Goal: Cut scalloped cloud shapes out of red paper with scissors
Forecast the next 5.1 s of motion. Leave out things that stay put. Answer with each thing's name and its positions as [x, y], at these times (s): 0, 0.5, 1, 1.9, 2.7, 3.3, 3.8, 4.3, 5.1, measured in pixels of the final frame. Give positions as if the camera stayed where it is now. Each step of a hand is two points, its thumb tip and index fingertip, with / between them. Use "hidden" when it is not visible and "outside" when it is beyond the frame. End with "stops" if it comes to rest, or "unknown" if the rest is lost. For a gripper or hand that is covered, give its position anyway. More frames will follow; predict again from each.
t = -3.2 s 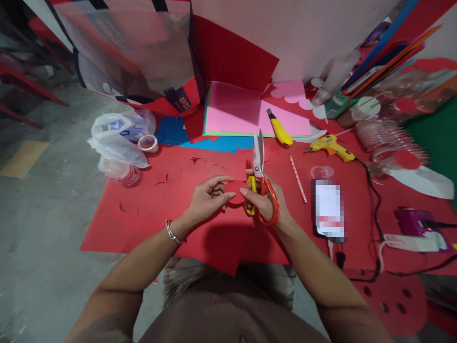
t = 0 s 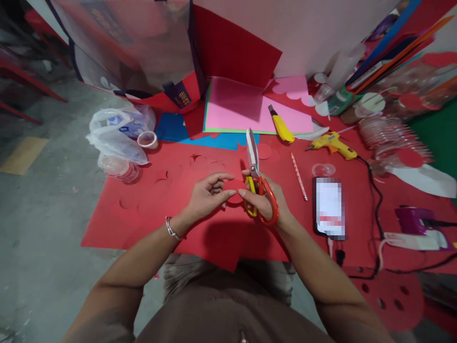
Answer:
scissors with orange and yellow handles: hidden [256, 181] [250, 185] [238, 194] [240, 191] [259, 179] stops
small red paper circle: [233, 191] [233, 190] [215, 187] [214, 188] [217, 188] [235, 192] [236, 191] [240, 193] [240, 191]
left hand: [239, 192]/[231, 180] [236, 185]/[228, 191] [219, 179]/[209, 184] [217, 180]/[206, 186] [220, 181]/[211, 186] [240, 195]/[236, 180] [238, 191]/[232, 181] [236, 189]/[232, 185] [244, 206]/[240, 179]

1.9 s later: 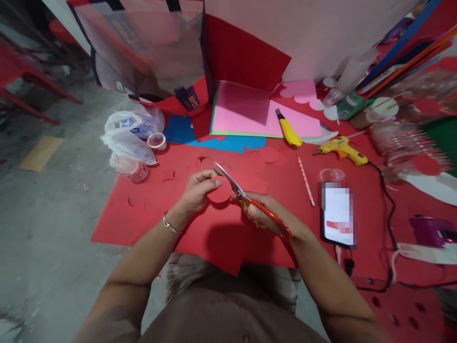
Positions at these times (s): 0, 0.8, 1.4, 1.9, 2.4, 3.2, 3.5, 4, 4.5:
scissors with orange and yellow handles: [244, 196] [246, 194] [266, 182] [266, 182] [267, 182] [268, 182] [270, 180] hidden hidden
small red paper circle: [220, 190] [223, 190] [240, 194] [242, 193] [246, 196] [246, 194] [247, 189] stops
left hand: [224, 182]/[212, 188] [226, 183]/[217, 188] [246, 198]/[242, 183] [243, 194]/[238, 183] [242, 192]/[238, 188] [249, 209]/[246, 182] [245, 199]/[241, 181] [242, 191]/[239, 182] [245, 200]/[242, 178]
right hand: [245, 207]/[235, 209] [242, 201]/[235, 196] [246, 191]/[250, 175] [246, 190]/[250, 173] [247, 188]/[251, 172] [248, 188]/[253, 171] [250, 186]/[254, 171] unknown

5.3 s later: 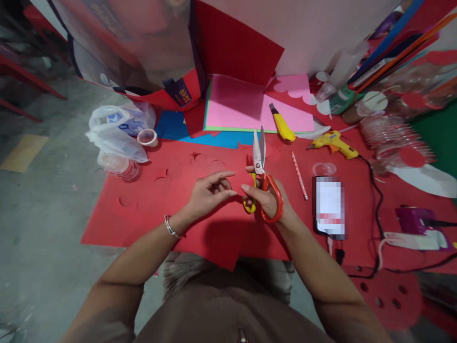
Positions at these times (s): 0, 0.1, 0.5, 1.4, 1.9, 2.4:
scissors with orange and yellow handles: [260, 178] [261, 177] [259, 177] [271, 171] stops
small red paper circle: [241, 185] [241, 184] [242, 184] [231, 176] [242, 155] hidden
left hand: [238, 193]/[234, 176] [237, 189]/[233, 177] [239, 190]/[231, 188] [232, 178]/[224, 182] [243, 155]/[231, 154] [218, 186]/[221, 167]
right hand: [240, 184]/[246, 170] [241, 183]/[247, 169] [238, 184]/[245, 170] [256, 171]/[258, 162] unknown

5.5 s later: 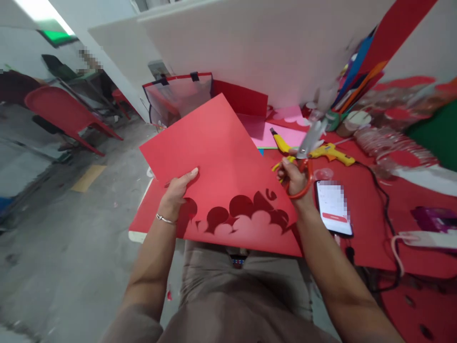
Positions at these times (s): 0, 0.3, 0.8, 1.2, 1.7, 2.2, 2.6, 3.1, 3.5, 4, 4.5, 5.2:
scissors with orange and yellow handles: [300, 160] [366, 183] [273, 180] [314, 181] [355, 192] [360, 197] [301, 199] [282, 206] [280, 210] [274, 214] [248, 227] [264, 202]
large red paper sheet with scalloped cutouts: [214, 162] [203, 147] [201, 165] [223, 173] [256, 186] [236, 159] [225, 157] [221, 157] [225, 163] [217, 158] [185, 161] [208, 172]
left hand: [199, 168]/[194, 169] [194, 159]/[195, 165] [217, 185]/[214, 192] unknown
right hand: [289, 155]/[295, 153] [326, 178]/[346, 171] [247, 185]/[261, 174] [283, 188]/[295, 172] [315, 195]/[330, 177] [335, 189]/[348, 183] [299, 206]/[291, 187] [285, 207]/[273, 193] [282, 211]/[270, 195] [273, 215]/[263, 200] [245, 230]/[239, 217] [250, 207]/[253, 198]

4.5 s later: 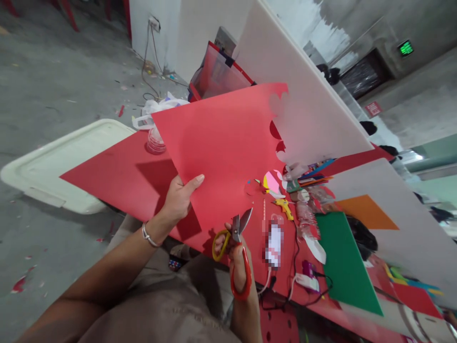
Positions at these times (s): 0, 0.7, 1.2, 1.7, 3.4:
scissors with orange and yellow handles: [236, 242] [255, 226] [252, 224] stops
large red paper sheet with scalloped cutouts: [221, 154] [222, 173] [220, 172] [219, 176] [220, 181]
left hand: [206, 175]/[202, 171] [201, 184]/[198, 178] [198, 184]/[194, 177] [200, 188]/[195, 182] [200, 196]/[194, 189]
right hand: [236, 245]/[224, 228] [244, 225]/[244, 217] [241, 224]/[240, 217] [240, 219]/[236, 217] [240, 214]/[236, 214]

